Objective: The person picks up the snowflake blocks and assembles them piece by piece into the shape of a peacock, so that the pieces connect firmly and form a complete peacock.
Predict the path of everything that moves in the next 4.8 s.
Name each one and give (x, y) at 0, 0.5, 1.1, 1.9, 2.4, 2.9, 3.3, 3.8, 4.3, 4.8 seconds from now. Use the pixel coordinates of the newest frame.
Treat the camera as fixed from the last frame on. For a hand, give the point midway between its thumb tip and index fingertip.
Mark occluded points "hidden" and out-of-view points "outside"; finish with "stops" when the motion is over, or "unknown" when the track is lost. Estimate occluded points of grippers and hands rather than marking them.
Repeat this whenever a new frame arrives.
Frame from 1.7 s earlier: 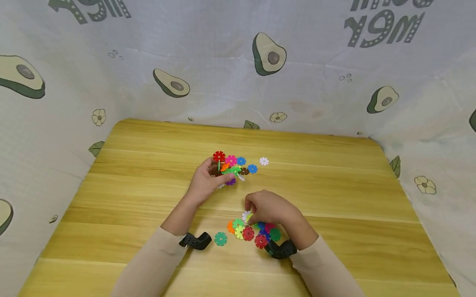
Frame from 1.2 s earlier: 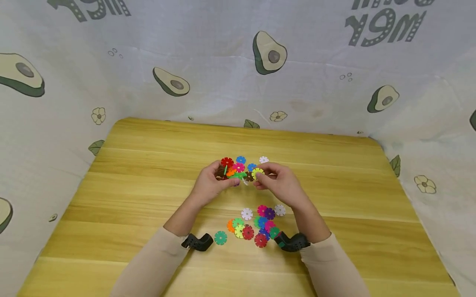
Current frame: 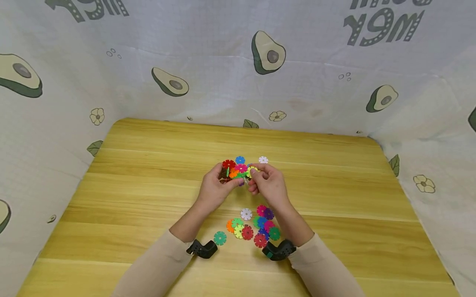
multicolored snowflake block peacock: (236, 172) (235, 172) (226, 170) (239, 183) (239, 184) (238, 184) (232, 178) stops
yellow snowflake block: (252, 172) (251, 171) (238, 164) (254, 183) (254, 184) (252, 185) (246, 177) (249, 178) stops
white snowflake block: (246, 214) (246, 214) (244, 213) (258, 166) (254, 169) (250, 172) (244, 163) stops
left hand: (248, 175) (248, 174) (232, 163) (249, 174) (250, 177) (251, 176) (243, 170) stops
right hand: (258, 169) (258, 168) (250, 217) (268, 169) (264, 170) (259, 174) (260, 170) (258, 177) (265, 168) (260, 172)

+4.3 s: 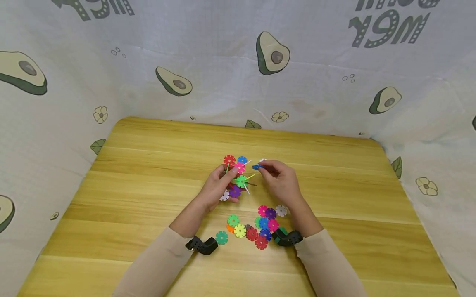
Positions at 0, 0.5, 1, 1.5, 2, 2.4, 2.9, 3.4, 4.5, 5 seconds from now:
multicolored snowflake block peacock: (236, 177) (238, 178) (238, 180) (239, 180) (239, 183) (239, 185) (239, 187) (238, 186) (231, 170) (228, 165)
yellow snowflake block: (251, 177) (253, 178) (253, 181) (253, 183) (253, 188) (253, 191) (252, 195) (251, 193) (246, 168) (240, 159)
white snowflake block: (248, 162) (250, 163) (250, 165) (253, 169) (253, 175) (256, 178) (256, 183) (255, 182) (243, 156) (231, 147)
blue snowflake block: (257, 167) (253, 169) (252, 172) (254, 177) (254, 183) (253, 185) (252, 189) (252, 188) hidden (236, 153)
white snowflake block: (263, 161) (263, 161) (263, 161) (262, 162) (259, 173) (256, 172) (252, 178) (252, 176) (237, 153) (226, 146)
left hand: (246, 170) (248, 170) (249, 172) (251, 173) (251, 178) (252, 180) (252, 185) (251, 182) (241, 164) (237, 160)
right hand: (268, 168) (263, 172) (261, 173) (269, 171) (269, 170) (267, 171) (264, 178) (263, 177) (270, 207) (265, 205)

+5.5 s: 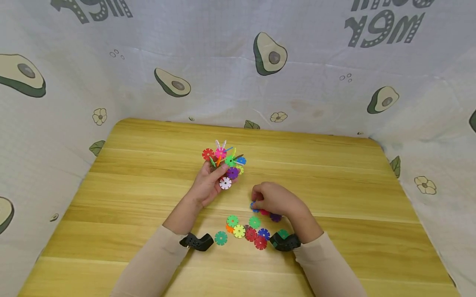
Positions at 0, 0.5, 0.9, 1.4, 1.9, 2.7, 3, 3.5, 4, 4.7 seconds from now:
yellow snowflake block: (234, 152) (233, 150) (236, 150) (236, 150) (239, 151) (239, 147) (240, 146) (235, 145) (236, 145) (228, 141)
white snowflake block: (225, 144) (221, 143) (225, 144) (225, 144) (227, 143) (225, 138) (226, 136) (220, 137) (224, 137) (214, 133)
blue snowflake block: (229, 148) (227, 147) (230, 148) (231, 148) (232, 148) (231, 144) (232, 143) (227, 141) (229, 141) (221, 138)
white snowflake block: (218, 144) (215, 143) (218, 144) (218, 144) (220, 144) (217, 140) (217, 137) (213, 138) (216, 137) (207, 135)
blue snowflake block: (254, 206) (255, 207) (250, 172) (248, 174) (245, 175) (242, 172) (243, 173) (249, 166) (244, 171) (238, 166)
pink snowflake block: (265, 212) (269, 229) (269, 236) stops
right hand: (262, 209) (259, 204) (259, 175) (257, 176) (254, 178) (255, 175) (256, 175) (262, 171) (256, 175) (254, 177)

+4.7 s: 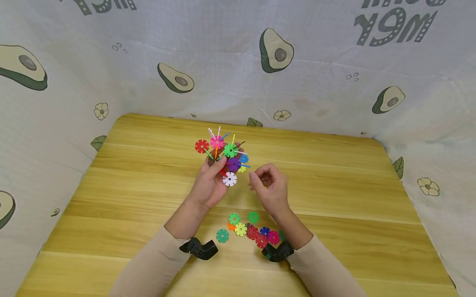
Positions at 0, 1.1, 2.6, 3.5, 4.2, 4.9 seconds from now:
multicolored snowflake block peacock: (224, 154) (228, 157) (223, 152) (225, 162) (225, 163) (229, 165)
yellow snowflake block: (233, 139) (237, 142) (219, 133) (228, 145) (228, 145) (234, 149)
white snowflake block: (219, 131) (221, 134) (202, 136) (213, 143) (213, 142) (220, 145)
blue snowflake block: (225, 136) (229, 139) (210, 134) (221, 144) (222, 144) (227, 148)
white snowflake block: (211, 133) (214, 137) (198, 143) (206, 147) (206, 146) (212, 149)
blue snowflake block: (245, 166) (250, 166) (245, 145) (248, 165) stops
light green snowflake block: (234, 218) (234, 218) (234, 218) (251, 173) stops
left hand: (236, 149) (233, 153) (224, 148) (238, 153) (234, 150) (239, 154)
right hand: (258, 176) (243, 183) (245, 197) (259, 178) stops

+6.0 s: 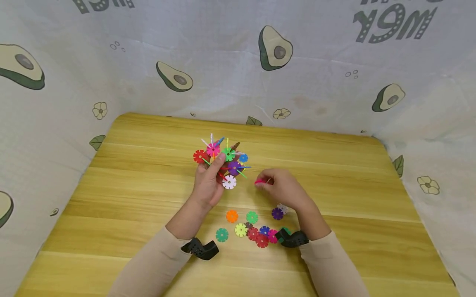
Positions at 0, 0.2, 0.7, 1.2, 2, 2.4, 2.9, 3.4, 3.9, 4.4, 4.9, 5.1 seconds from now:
multicolored snowflake block peacock: (222, 161) (228, 165) (233, 168) (232, 167) (235, 167) (241, 161) (233, 156) (231, 153) (230, 152) stops
yellow snowflake block: (227, 143) (235, 147) (240, 151) (239, 151) (242, 151) (240, 143) (224, 139) (221, 137) (220, 136) stops
white snowflake block: (212, 139) (220, 141) (228, 145) (230, 143) (231, 144) (225, 144) (210, 145) (209, 144) (208, 143) stops
blue snowflake block: (220, 142) (228, 145) (235, 149) (236, 148) (238, 148) (233, 143) (218, 141) (217, 140) (215, 140) stops
white snowflake block: (205, 142) (213, 143) (221, 146) (223, 145) (223, 146) (220, 149) (208, 152) (207, 151) (205, 151) stops
blue snowflake block: (245, 167) (250, 174) (254, 180) (248, 185) (255, 179) (265, 162) (254, 145) (253, 142) (252, 142) (251, 140) stops
light green snowflake block: (242, 175) (246, 180) (249, 186) (241, 190) (250, 185) (265, 169) (257, 152) (256, 150) (255, 149) stops
magenta snowflake block: (260, 181) (263, 163) (255, 171) (250, 175) (252, 170) (260, 155) (247, 141) (244, 139) (243, 138) stops
purple snowflake block: (277, 213) (277, 213) (277, 213) (277, 213) (277, 213) (277, 213) (277, 213) (278, 213) (259, 196) (262, 193) (260, 185) (259, 182)
white snowflake block: (283, 208) (283, 208) (283, 208) (283, 208) (283, 208) (283, 208) (283, 208) (281, 207) (266, 203) hidden hidden hidden
red snowflake block: (262, 241) (262, 241) (262, 241) (262, 241) (262, 241) (262, 241) (262, 241) (262, 241) (262, 241) (259, 239) (252, 205) (252, 205)
red snowflake block: (254, 234) (254, 234) (254, 234) (254, 234) (254, 234) (254, 234) (254, 234) (254, 234) (254, 234) (252, 233) (241, 213) (241, 213)
dark blue snowflake block: (265, 230) (265, 230) (265, 230) (265, 230) (265, 230) (265, 230) (265, 230) (265, 230) (265, 230) (264, 232) (263, 202) (262, 190)
light green snowflake block: (252, 217) (252, 217) (252, 217) (252, 217) (252, 217) (252, 217) (252, 217) (252, 217) (252, 217) (253, 217) (248, 199) (248, 199)
left hand: (232, 152) (239, 157) (243, 160) (244, 155) (243, 155) (250, 165) (244, 159) (241, 156) stops
right hand: (266, 187) (270, 167) (266, 173) (260, 177) (264, 170) (282, 151) (265, 167) (286, 207) (265, 197) (254, 224) (255, 178) (255, 190)

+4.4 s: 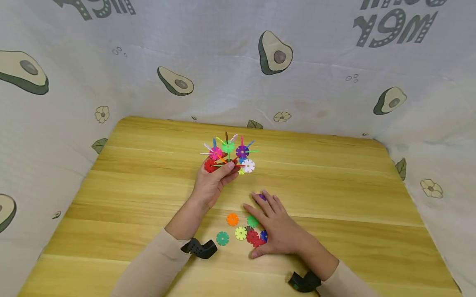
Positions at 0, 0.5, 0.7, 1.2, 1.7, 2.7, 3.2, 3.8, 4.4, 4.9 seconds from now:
blue snowflake block: (251, 144) (251, 145) (247, 144) (249, 144) (256, 151) (252, 150) (249, 149) (248, 156) (249, 156) (253, 159)
light green snowflake block: (254, 152) (253, 154) (252, 152) (252, 152) (259, 159) (255, 158) (252, 157) (248, 163) (250, 163) (255, 168)
magenta snowflake block: (242, 141) (242, 143) (239, 141) (240, 141) (247, 147) (244, 146) (243, 144) (242, 150) (242, 151) (246, 154)
purple snowflake block: (262, 196) (260, 188) (259, 185) (258, 178) stops
red snowflake block: (259, 243) (252, 208) (252, 208) (257, 194) (264, 172) (256, 169) (254, 171) (250, 180) (251, 179) (257, 182)
red snowflake block: (252, 237) (241, 217) stops
dark blue snowflake block: (264, 236) (262, 206) (262, 194) (262, 194) (262, 194) (262, 194) (264, 194) (267, 204) (268, 208) (269, 211)
pink snowflake block: (273, 240) (273, 240) (273, 240) (273, 240) (273, 240) (273, 240) (266, 205) (266, 219) (260, 231) (260, 231)
light green snowflake block: (252, 221) (247, 204) (247, 204) (247, 204) (247, 204) (247, 204) (247, 204) (247, 204) (248, 203) (266, 174)
left hand: (239, 159) (239, 160) (239, 158) (238, 158) (244, 162) (240, 160) (239, 158) (237, 161) (217, 150) (229, 152)
right hand: (254, 228) (256, 181) (255, 193) (258, 200) (273, 175) (267, 178) (266, 197) (268, 208) (253, 204) (275, 176)

